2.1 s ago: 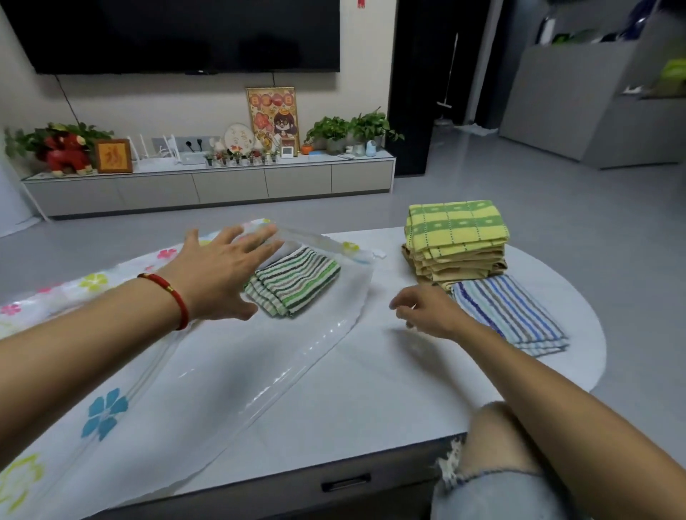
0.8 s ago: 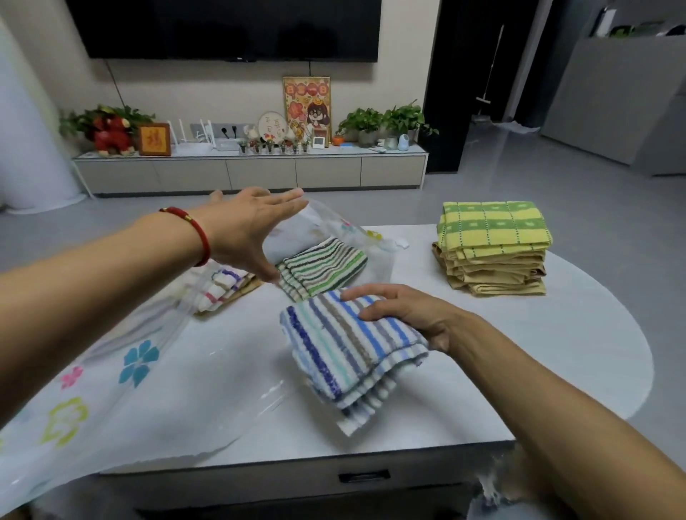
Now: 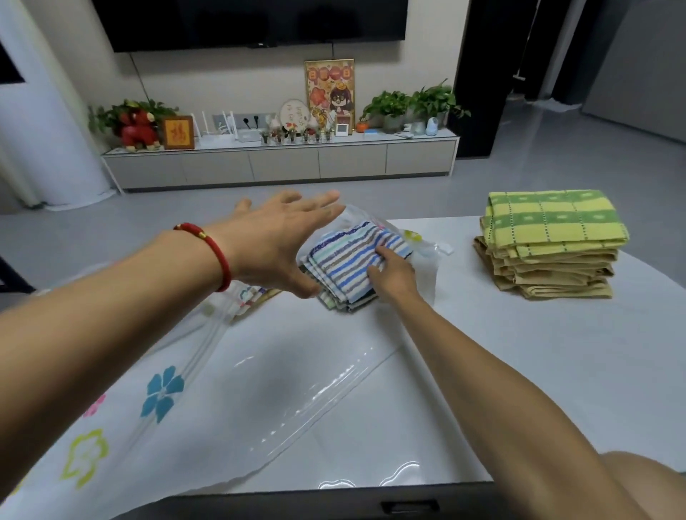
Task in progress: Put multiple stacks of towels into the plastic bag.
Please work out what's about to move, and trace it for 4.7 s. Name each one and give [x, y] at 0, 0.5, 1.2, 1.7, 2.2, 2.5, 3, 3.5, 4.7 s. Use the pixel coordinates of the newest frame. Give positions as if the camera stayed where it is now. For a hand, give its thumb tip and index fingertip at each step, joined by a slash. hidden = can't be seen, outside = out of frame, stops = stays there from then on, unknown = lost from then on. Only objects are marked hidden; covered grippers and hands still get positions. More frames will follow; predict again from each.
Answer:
clear flower-print plastic bag: [230, 354] [256, 335] [273, 319] [244, 334] [234, 341] [240, 341] [241, 342] [230, 342] [215, 353]
green and yellow checked towel: [554, 220] [554, 220] [537, 217] [563, 243] [508, 317] [513, 327] [514, 324] [477, 344] [279, 342]
yellow Adidas towel: [552, 259] [552, 259] [552, 259] [630, 282] [558, 411] [525, 404] [587, 441] stops
left hand: [320, 291]/[343, 198] [348, 287]/[358, 210] [346, 273]/[353, 197] [341, 266]/[345, 185] [339, 267]/[343, 187] [338, 267]/[344, 187] [341, 272]/[345, 193] [322, 257]/[338, 179] [321, 264]/[341, 197]
right hand: [373, 263]/[377, 247] [578, 232]/[582, 223] [558, 225]/[581, 199] [594, 215]/[569, 200] [542, 304]/[538, 270] [537, 322]/[558, 337] [541, 310]/[556, 281] [479, 291]/[467, 232] [312, 346]/[322, 332]

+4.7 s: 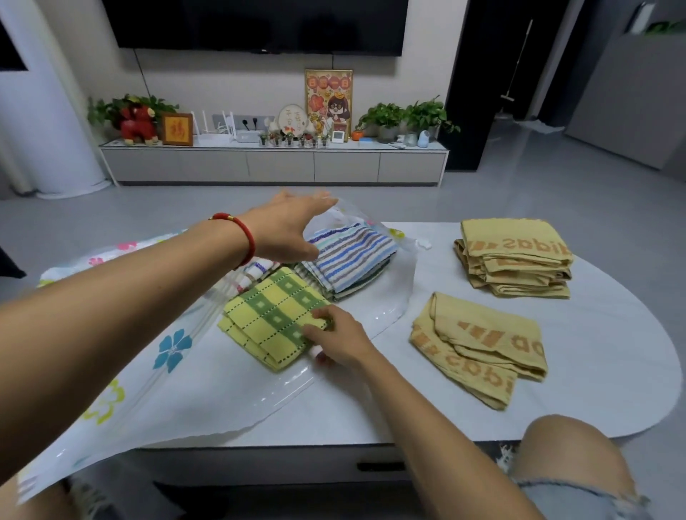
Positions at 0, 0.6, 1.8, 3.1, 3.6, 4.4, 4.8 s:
clear flower-print plastic bag: [220, 322] [232, 323] [226, 321] [197, 319] [203, 305] [247, 257] [243, 256]
green and yellow checked towel: [275, 317] [287, 352] stops
yellow Adidas towel: [479, 345] [471, 351] [465, 361] [274, 305] [281, 309] stops
left hand: [316, 251]/[335, 194] [326, 266]/[341, 208] [325, 261]/[340, 203] [248, 284]/[255, 204] [306, 297]/[322, 242] [353, 281]/[368, 223] [344, 280]/[358, 225]
right hand: [303, 325]/[313, 315] [473, 350]/[465, 324] [466, 335]/[478, 332] [283, 318]/[288, 301] [411, 324]/[401, 320] [514, 245]/[530, 233] [515, 246]/[518, 224]

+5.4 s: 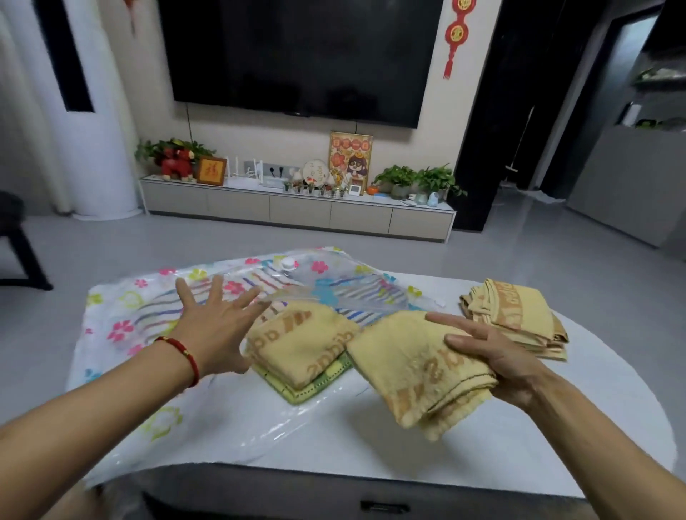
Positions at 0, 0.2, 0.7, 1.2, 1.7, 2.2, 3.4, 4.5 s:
clear flower-print plastic bag: [241, 332] [225, 336] [238, 333] [241, 338] [250, 335] [255, 336] [250, 330] [243, 334]
green and yellow checked towel: [305, 386] [305, 386] [305, 386] [305, 386] [293, 372] [303, 376] stops
yellow Adidas towel: [420, 367] [335, 364] [201, 383] [197, 412] stops
yellow Adidas towel: [514, 308] [514, 308] [514, 308] [514, 308] [514, 308] [514, 308] [492, 380] [186, 376]
left hand: [256, 358]/[271, 290] [226, 352]/[253, 271] [215, 338]/[246, 260] [220, 347]/[246, 268] [235, 361]/[269, 285] [327, 352]/[349, 297] [282, 357]/[285, 319] [237, 321]/[246, 257]
right hand: [440, 343]/[426, 323] [352, 351]/[345, 325] [199, 399]/[204, 380] [251, 385]/[252, 365] [278, 376]/[292, 351] [449, 356]/[442, 357] [507, 350]/[478, 336] [180, 410]/[166, 387]

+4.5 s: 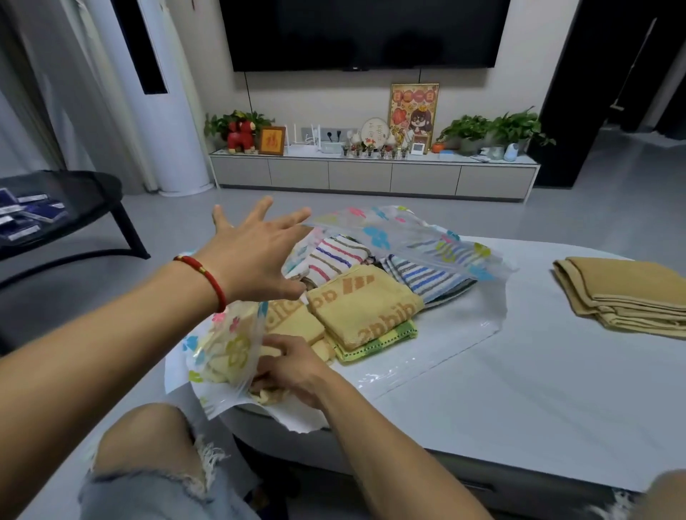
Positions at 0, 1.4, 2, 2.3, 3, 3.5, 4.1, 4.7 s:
clear flower-print plastic bag: [316, 300] [381, 279] [367, 279] [370, 280] [368, 281] [326, 303] [332, 298] [361, 285]
yellow Adidas towel: [263, 338] [255, 354] stops
mustard brown towel: [627, 285] [622, 283] [635, 284] [639, 280] [639, 287] [531, 381] [379, 265] [390, 269]
left hand: [311, 287]/[315, 220] [453, 267]/[452, 233] [443, 277]/[447, 236] [440, 276]/[445, 234] [434, 279]/[439, 238] [387, 269]/[383, 230] [379, 238]/[381, 199] [450, 270]/[448, 232]
right hand: [261, 371]/[247, 348] [649, 289]/[680, 289] [664, 296]/outside [661, 271]/[678, 262] [660, 265]/[666, 265] [556, 328]/[531, 292] [410, 301]/[409, 283] [637, 319]/[633, 319]

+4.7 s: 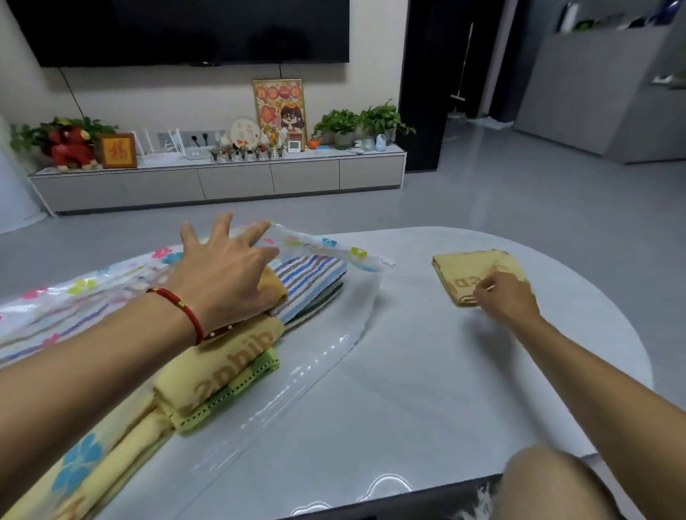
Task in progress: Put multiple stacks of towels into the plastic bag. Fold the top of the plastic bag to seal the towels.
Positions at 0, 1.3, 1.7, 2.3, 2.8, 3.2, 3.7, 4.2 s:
clear flower-print plastic bag: [171, 338] [188, 330] [146, 357] [111, 374] [110, 378] [115, 377] [123, 361] [156, 366]
yellow Adidas towel: [218, 359] [218, 359] [218, 359] [218, 359] [218, 359] [218, 359] [186, 365] [200, 375]
mustard brown towel: [268, 292] [268, 292] [268, 292] [268, 292] [268, 292] [268, 292] [245, 300] [245, 297]
yellow Adidas towel: [477, 274] [464, 304] [446, 334] [171, 397] [137, 336] stops
left hand: [286, 291]/[282, 245] [291, 290]/[284, 254] [233, 308]/[236, 269] [134, 290]/[140, 233] [154, 312]/[167, 255] [176, 328]/[186, 262] [116, 365]/[164, 290] [215, 448]/[221, 381]
right hand: [479, 292]/[477, 292] [468, 295]/[486, 282] [446, 326]/[451, 313] [179, 350]/[167, 329] [248, 343]/[242, 341] [319, 375]/[324, 361] [173, 384]/[191, 328] [313, 395]/[315, 365]

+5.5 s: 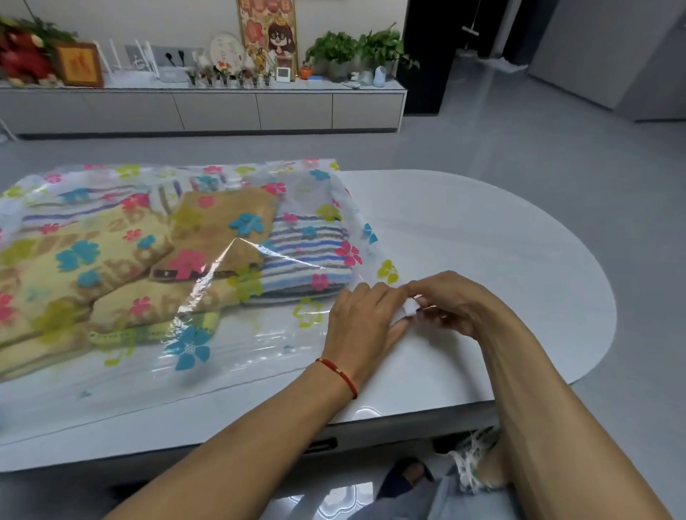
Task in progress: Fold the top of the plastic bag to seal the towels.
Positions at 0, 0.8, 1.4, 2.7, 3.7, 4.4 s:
clear flower-print plastic bag: [177, 273] [179, 276] [171, 281] [125, 286] [135, 294] [150, 299]
white bag slider clip: [411, 307] [393, 313] [347, 326] [216, 353] [81, 405] outside
left hand: [408, 313]/[398, 295] [388, 307]/[383, 311] [346, 324]/[336, 324] [192, 363]/[188, 362] [27, 426]/[25, 429] outside
right hand: [398, 299]/[397, 302] [398, 297]/[408, 322] [417, 307]/[422, 328] [218, 372]/[210, 354] [132, 410]/[109, 403] [156, 412]/[127, 396]

